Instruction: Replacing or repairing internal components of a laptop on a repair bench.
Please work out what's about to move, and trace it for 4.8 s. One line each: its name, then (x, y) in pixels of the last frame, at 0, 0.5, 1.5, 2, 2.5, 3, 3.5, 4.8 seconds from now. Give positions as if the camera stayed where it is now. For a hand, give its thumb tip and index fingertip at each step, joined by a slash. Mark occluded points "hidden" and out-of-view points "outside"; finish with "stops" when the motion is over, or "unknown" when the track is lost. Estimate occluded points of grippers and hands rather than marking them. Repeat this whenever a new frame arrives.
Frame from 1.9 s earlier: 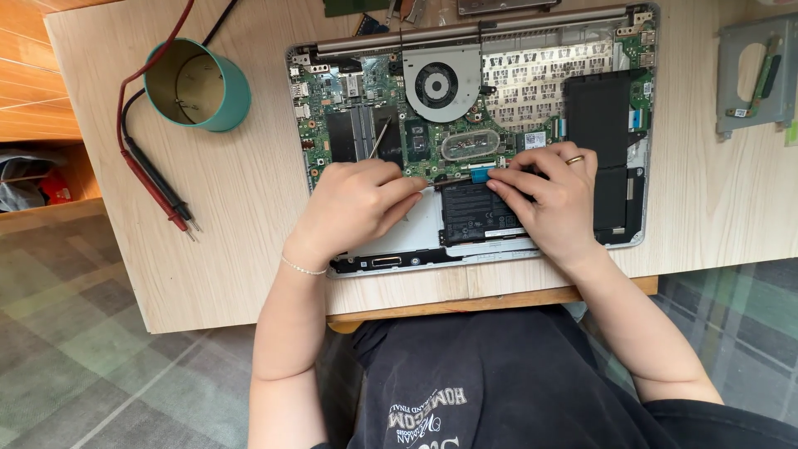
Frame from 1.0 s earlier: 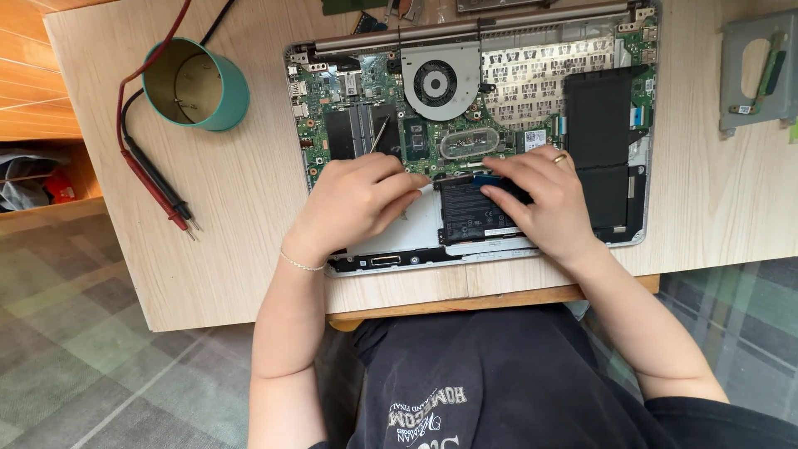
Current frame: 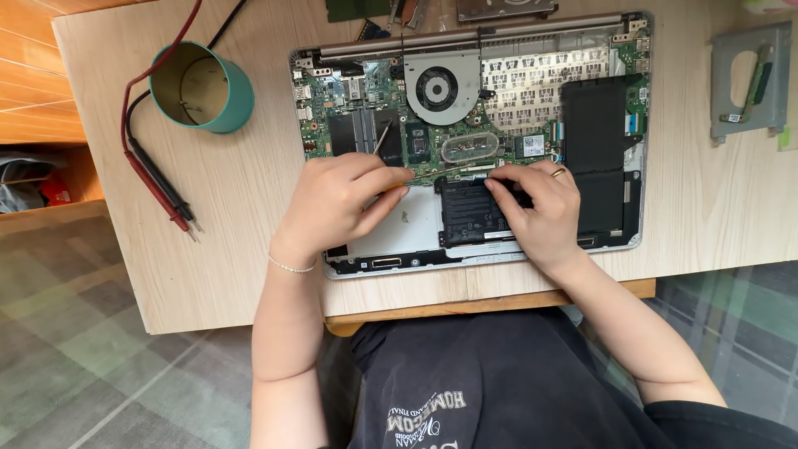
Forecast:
yellow and blue screwdriver: (416, 180) (417, 181) (425, 186) (425, 187) (428, 184) (431, 181) (433, 188) (365, 175)
clear plastic screw tray: (470, 148) (470, 148) (470, 148) (470, 148) (470, 148) (470, 148) (470, 148) (630, 118)
left hand: (402, 189)/(404, 179) (401, 187)/(404, 177) (406, 195)/(408, 185) (408, 199)/(407, 189) (409, 196)/(409, 186) (409, 195)/(411, 183) (410, 197)/(412, 185) (364, 160)/(361, 144)
right hand: (489, 185)/(494, 175) (488, 186)/(485, 173) (498, 192)/(486, 175) (490, 187)/(488, 176) (494, 183)/(505, 175) (492, 186)/(489, 167) (493, 187)/(493, 167) (627, 149)/(651, 117)

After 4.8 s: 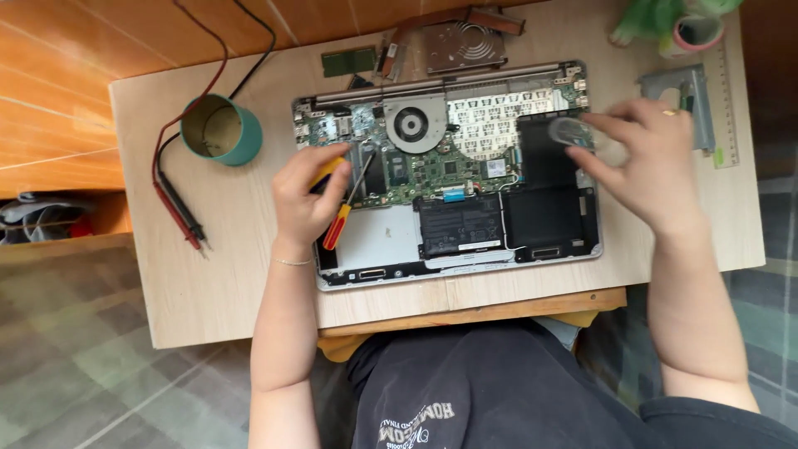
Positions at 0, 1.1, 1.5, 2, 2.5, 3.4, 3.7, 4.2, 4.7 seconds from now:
yellow and blue screwdriver: (343, 158) (309, 217) (308, 231) (350, 220) (288, 215) (275, 194) stops
yellow and red screwdriver: (348, 203) (348, 203) (348, 203) (350, 208) (279, 203) (292, 201) stops
clear plastic screw tray: (571, 132) (622, 146) stops
left hand: (349, 165)/(346, 153) (321, 223)/(319, 213) (322, 239)/(322, 228) (359, 236)/(364, 217) (289, 230)/(287, 212) (259, 178)/(255, 177) (254, 151)/(256, 160) stops
right hand: (572, 157)/(586, 130) (571, 219)/(597, 193) (570, 232)/(594, 202) (429, 279)/(421, 231) (428, 277)/(419, 235) (438, 271)/(428, 236) (520, 81)/(525, 54) (509, 16)/outside (499, 15)/outside

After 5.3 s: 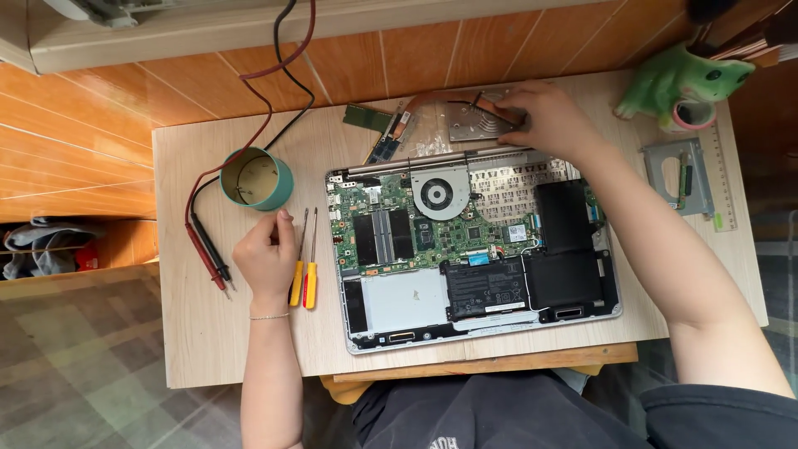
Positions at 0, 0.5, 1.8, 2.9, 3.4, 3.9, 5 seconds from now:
open laptop: (468, 247) (468, 247) (485, 253) (472, 266) stops
copper heat pipe: (454, 96) (454, 100) (454, 100) (454, 100) (443, 98) (454, 106) (466, 68)
green RAM stick: (368, 118) (368, 118) (368, 118) (368, 118) (368, 118) (376, 125) (362, 140)
blue RAM stick with black chips: (383, 150) (383, 150) (383, 150) (381, 151) (365, 175) (354, 173) (354, 173)
left hand: (283, 212)/(285, 222) (284, 218)/(286, 227) (364, 322)/(340, 284) (380, 171)/(367, 145) (345, 179)/(359, 154) (367, 141)/(374, 121) (417, 119)/(396, 76)
right hand: (503, 142)/(500, 103) (548, 112)/(544, 95) (634, 311)/(638, 298) (631, 265)/(625, 257) (471, 143)/(474, 80) (499, 165)/(482, 111) (523, 86)/(520, 66)

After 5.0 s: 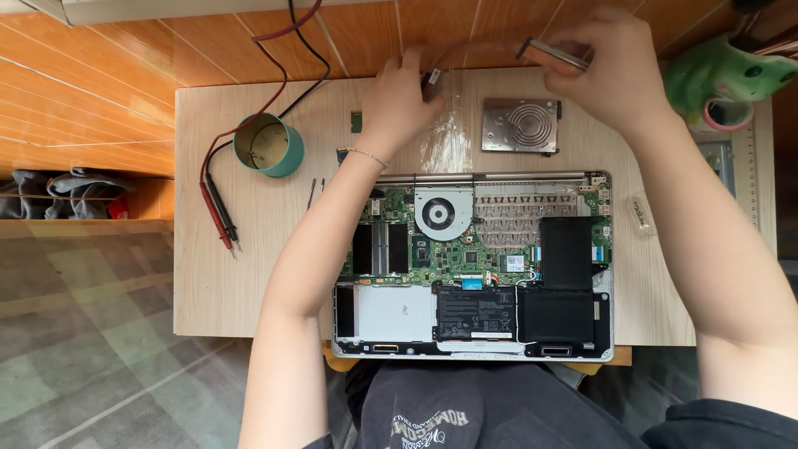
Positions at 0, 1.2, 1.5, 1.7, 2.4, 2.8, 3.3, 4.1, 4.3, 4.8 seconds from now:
open laptop: (474, 264) (474, 264) (474, 264) (474, 264) (474, 264) (474, 264) (474, 264) (474, 264) (474, 264) (462, 245)
copper heat pipe: (499, 46) (480, 63) stops
silver hard drive: (520, 126) (522, 107) (587, 61) (521, 107) stops
narrow green connector board: (716, 195) (716, 195) (716, 195) (716, 195) (716, 195) (713, 187) (729, 172) (611, 227) (614, 220) (607, 240)
left hand: (436, 100)/(419, 50) (235, 179)/(223, 160) (282, 167)/(275, 147) (313, 154)/(310, 139) (338, 141)/(339, 135) (340, 138)/(340, 133) (337, 140)/(340, 135) (346, 141)/(347, 134) (330, 156)/(331, 146) (338, 270)/(323, 238)
right hand: (559, 75)/(559, 52) (525, 143)/(528, 79) (589, 81)/(575, 45) (517, 142)/(530, 67) (722, 170)/(729, 153) (709, 211)/(727, 205) (722, 202)/(733, 200) (609, 240)/(609, 233) (612, 242)/(609, 234) (603, 260)/(594, 254)

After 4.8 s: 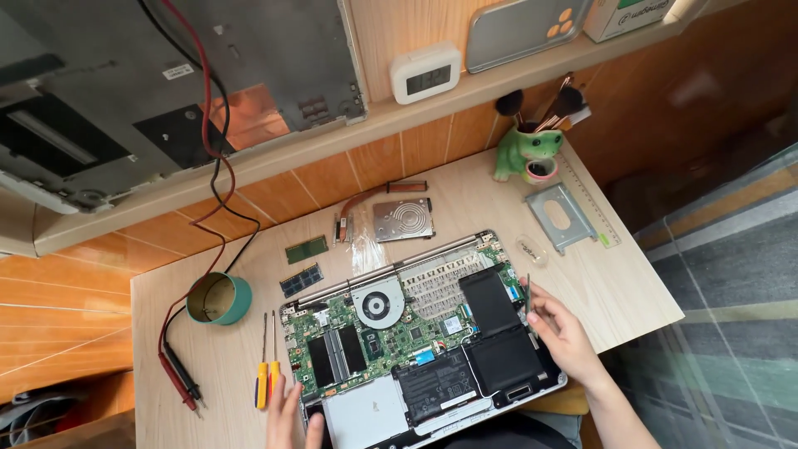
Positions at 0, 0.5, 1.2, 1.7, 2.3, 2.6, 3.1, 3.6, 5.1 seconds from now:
copper heat pipe: (374, 191) (374, 191) (374, 191) (374, 191) (374, 191) (374, 191) (385, 206) (340, 274) (340, 274)
narrow green connector board: (529, 297) (535, 309) (539, 305) (538, 311) (534, 318) (534, 319) (531, 316) (516, 318) (410, 388)
left hand: (316, 414)/(295, 386) (333, 422)/(303, 383) (340, 432)/(304, 380) (344, 439)/(313, 386) (312, 304)/(319, 293) (336, 270)/(341, 264) (362, 252)/(346, 235) (390, 274)/(387, 262) (404, 393)/(404, 391)
right hand: (531, 316)/(523, 313) (537, 327)/(532, 323) (544, 327)/(542, 322) (542, 331)/(540, 327) (533, 331)/(534, 324) (531, 331)/(534, 325) (528, 332)/(534, 325) (520, 333)/(526, 323) (425, 426)/(408, 366)

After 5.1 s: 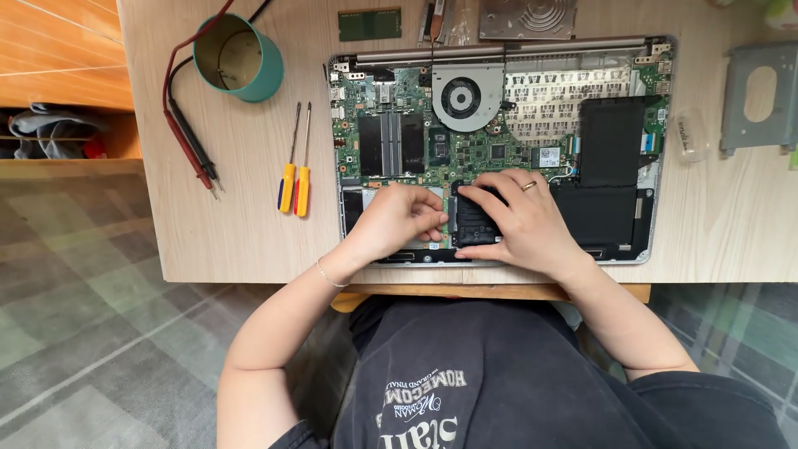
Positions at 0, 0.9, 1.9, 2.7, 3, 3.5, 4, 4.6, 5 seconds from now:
narrow green connector board: (449, 215) (447, 216) (443, 216) (447, 232) (440, 239) (444, 213) (452, 219) stops
left hand: (444, 217)/(442, 215) (447, 212)/(442, 218) (444, 214)/(440, 220) (438, 233)/(432, 226) (436, 222)/(436, 197) (434, 197)/(436, 178) (444, 206)/(446, 187) (445, 204)/(446, 187) (448, 207)/(444, 193)
right hand: (461, 254)/(465, 190) (459, 253)/(463, 193) (460, 253)/(461, 198) (468, 237)/(462, 219) (465, 260)/(466, 250) (454, 253)/(462, 241) (469, 251)/(475, 219) (454, 253)/(466, 193) (459, 253)/(466, 191)

